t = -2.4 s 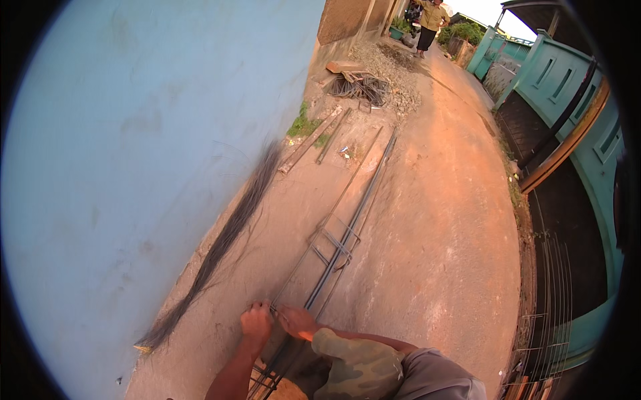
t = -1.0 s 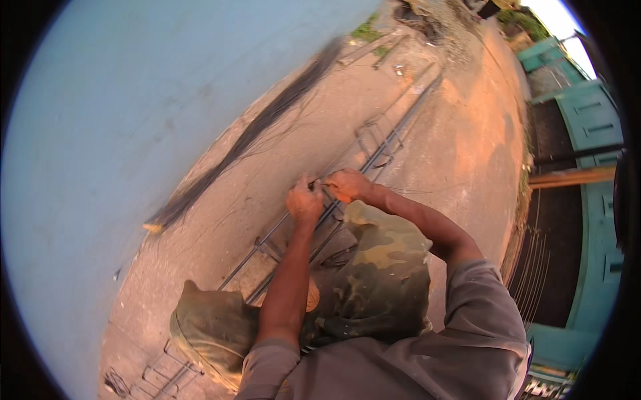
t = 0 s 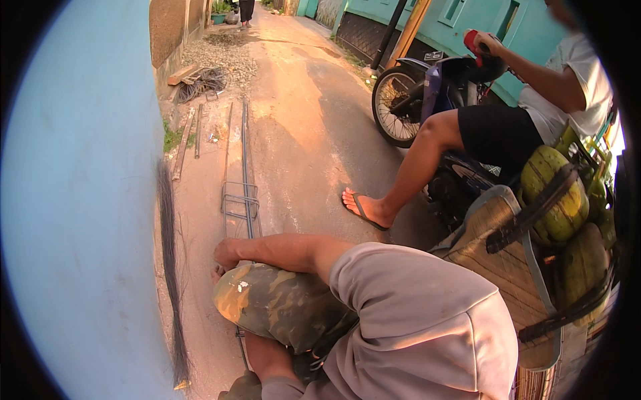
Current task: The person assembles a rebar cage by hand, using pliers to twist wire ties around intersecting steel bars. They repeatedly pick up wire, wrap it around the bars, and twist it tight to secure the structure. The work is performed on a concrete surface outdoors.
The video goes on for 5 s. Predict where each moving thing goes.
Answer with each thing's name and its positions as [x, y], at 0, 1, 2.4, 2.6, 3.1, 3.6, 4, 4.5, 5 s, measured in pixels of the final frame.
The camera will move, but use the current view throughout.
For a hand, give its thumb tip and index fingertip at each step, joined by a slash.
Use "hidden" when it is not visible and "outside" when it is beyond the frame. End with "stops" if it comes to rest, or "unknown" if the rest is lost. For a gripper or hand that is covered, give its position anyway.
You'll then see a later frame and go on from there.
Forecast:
steel tying pliers: hidden [297, 319] [235, 256] [234, 262] [236, 261] [230, 254] [231, 258] [236, 266] [224, 258]
left hand: [227, 267]/[214, 268] [242, 277]/[235, 280] [227, 279]/[230, 281] [228, 279]/[232, 281] [242, 254]/[220, 257] [240, 252]/[231, 252] [249, 254]/[234, 252] [255, 263]/[227, 254] [243, 251]/[235, 255]
right hand: [228, 264]/[226, 262] [285, 287]/[287, 281] [248, 238]/[234, 245] [242, 242]/[231, 248] [240, 249]/[234, 245] [237, 242]/[220, 240] [235, 241]/[230, 241] [241, 247]/[232, 241] [249, 269]/[243, 251]

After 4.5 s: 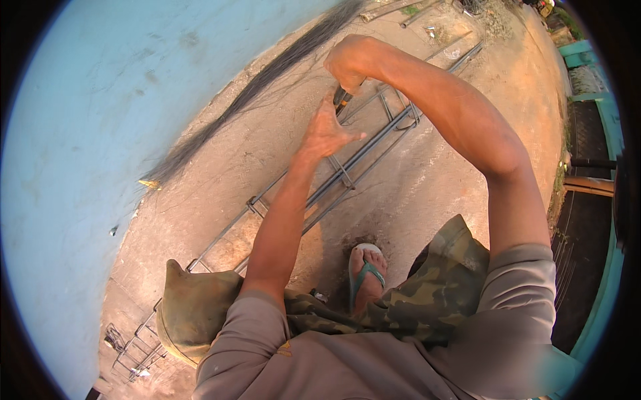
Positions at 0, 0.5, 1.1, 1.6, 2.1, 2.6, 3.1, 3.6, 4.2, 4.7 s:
steel tying pliers: [342, 100] [334, 87] [335, 90] [330, 87] [322, 89] [338, 86] [342, 91] [336, 93] [337, 96] [334, 90]
left hand: [361, 124]/[338, 94] [360, 100]/[346, 100] [355, 106]/[341, 101] [351, 100]/[340, 101] [345, 95]/[330, 100] [356, 100]/[345, 100] [354, 93]/[343, 95] [359, 100]/[347, 98] stops
right hand: [363, 90]/[356, 78] [356, 112]/[364, 90] [350, 69]/[358, 71] [355, 51]/[353, 54] unknown

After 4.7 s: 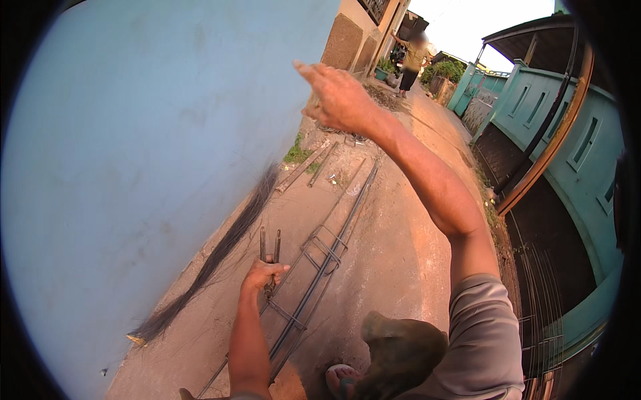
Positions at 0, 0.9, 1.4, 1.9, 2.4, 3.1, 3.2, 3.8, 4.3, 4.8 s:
steel tying pliers: [270, 260] [269, 266] [306, 264] [342, 292] [355, 307] stops
short piece of thin tie wire: hidden hidden hidden [325, 276] [374, 297] [321, 323] [314, 321] [309, 318] [299, 322] [299, 323]
left hand: [289, 267]/[277, 268] [293, 266]/[286, 264] [297, 267]/[280, 256] [328, 280]/[327, 279] [366, 293]/[367, 296] [309, 327]/[304, 331] [310, 325]/[304, 328] [309, 319]/[297, 318] [300, 325]/[292, 316] [302, 322]/[297, 317]
right hand: [299, 127]/[289, 83] [275, 254]/[268, 250] [320, 269]/[329, 270] [347, 312]/[349, 308] [378, 296]/[376, 293] [331, 327]/[321, 323] [324, 326]/[314, 322] [311, 315]/[307, 317] [299, 323]/[295, 324] [300, 328]/[297, 322]

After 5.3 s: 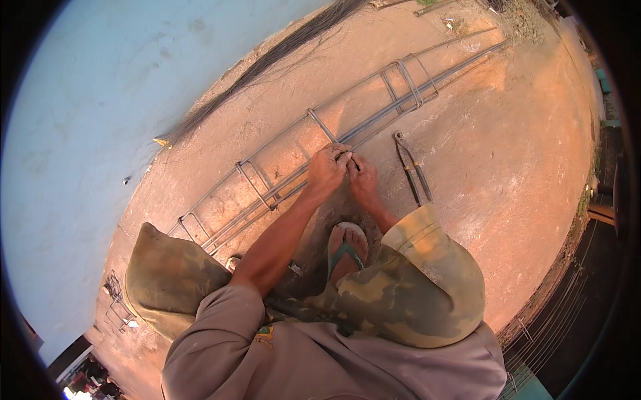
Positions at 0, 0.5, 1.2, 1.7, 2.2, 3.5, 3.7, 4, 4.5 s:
steel tying pliers: [411, 167] [411, 167] [411, 167] [411, 167] [411, 167] [411, 167] [411, 167] [411, 167] [427, 165]
short piece of thin tie wire: [350, 154] [349, 154] [352, 155] [351, 159] [347, 157] [357, 161] [354, 154] [365, 158] [366, 152]
left hand: [348, 155]/[347, 150] [347, 154]/[347, 150] [348, 154]/[349, 150] [347, 163]/[349, 155] [340, 162]/[334, 154] [349, 175]/[346, 149] [351, 175]/[345, 148] [356, 155]/[354, 155] [366, 148]/[361, 160]
right hand: [350, 160]/[349, 156] [349, 160]/[349, 157] [351, 160]/[349, 155] [350, 160]/[349, 157] [351, 159]/[353, 161] [362, 170]/[363, 168] [361, 150]/[360, 148] [377, 165]/[381, 169] [423, 171]/[435, 166]

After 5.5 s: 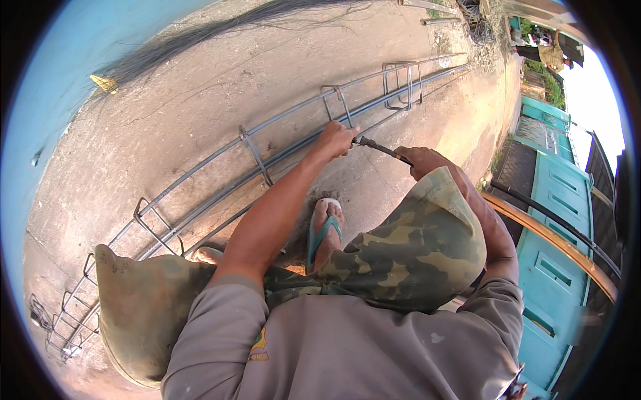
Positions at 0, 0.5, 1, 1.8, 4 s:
steel tying pliers: [386, 151] [384, 142] [382, 146] [388, 171] [384, 163]
left hand: [360, 128]/[349, 147] [360, 129]/[350, 147] [359, 128]/[349, 147] [353, 156]/[362, 141] [385, 166]/[393, 160]
right hand: [414, 167]/[398, 152] [416, 152]/[392, 140] [412, 158]/[386, 142] [387, 172]/[385, 173] [396, 179]/[400, 190]

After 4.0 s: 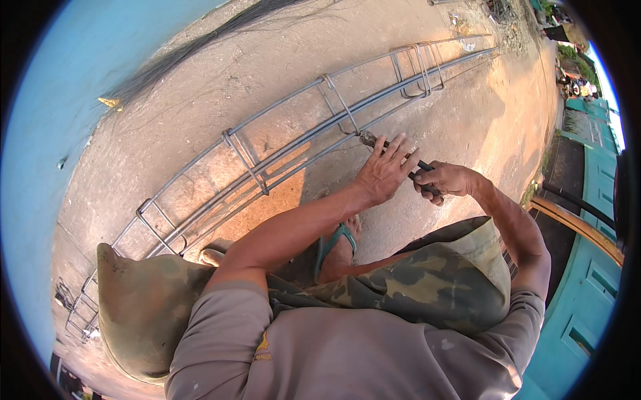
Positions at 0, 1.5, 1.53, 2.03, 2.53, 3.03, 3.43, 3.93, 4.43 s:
steel tying pliers: [401, 160] [406, 160] [404, 157] [400, 160] [387, 193] [384, 162] [394, 154] [385, 158] [385, 158]
left hand: [401, 163]/[408, 154] [402, 153]/[399, 153] [402, 155]/[400, 154] [390, 168]/[394, 162] [366, 188]/[369, 181] [371, 169]/[370, 164] [386, 157]/[388, 140] [323, 58]/[316, 44] [241, 101]/[242, 75]
right hand: [416, 178]/[423, 191] [419, 170]/[421, 159] [416, 173]/[419, 164] [409, 184]/[413, 164] [402, 213]/[405, 206] [406, 174]/[408, 154] [420, 163]/[418, 163] [427, 106]/[426, 106] [424, 82]/[422, 86]

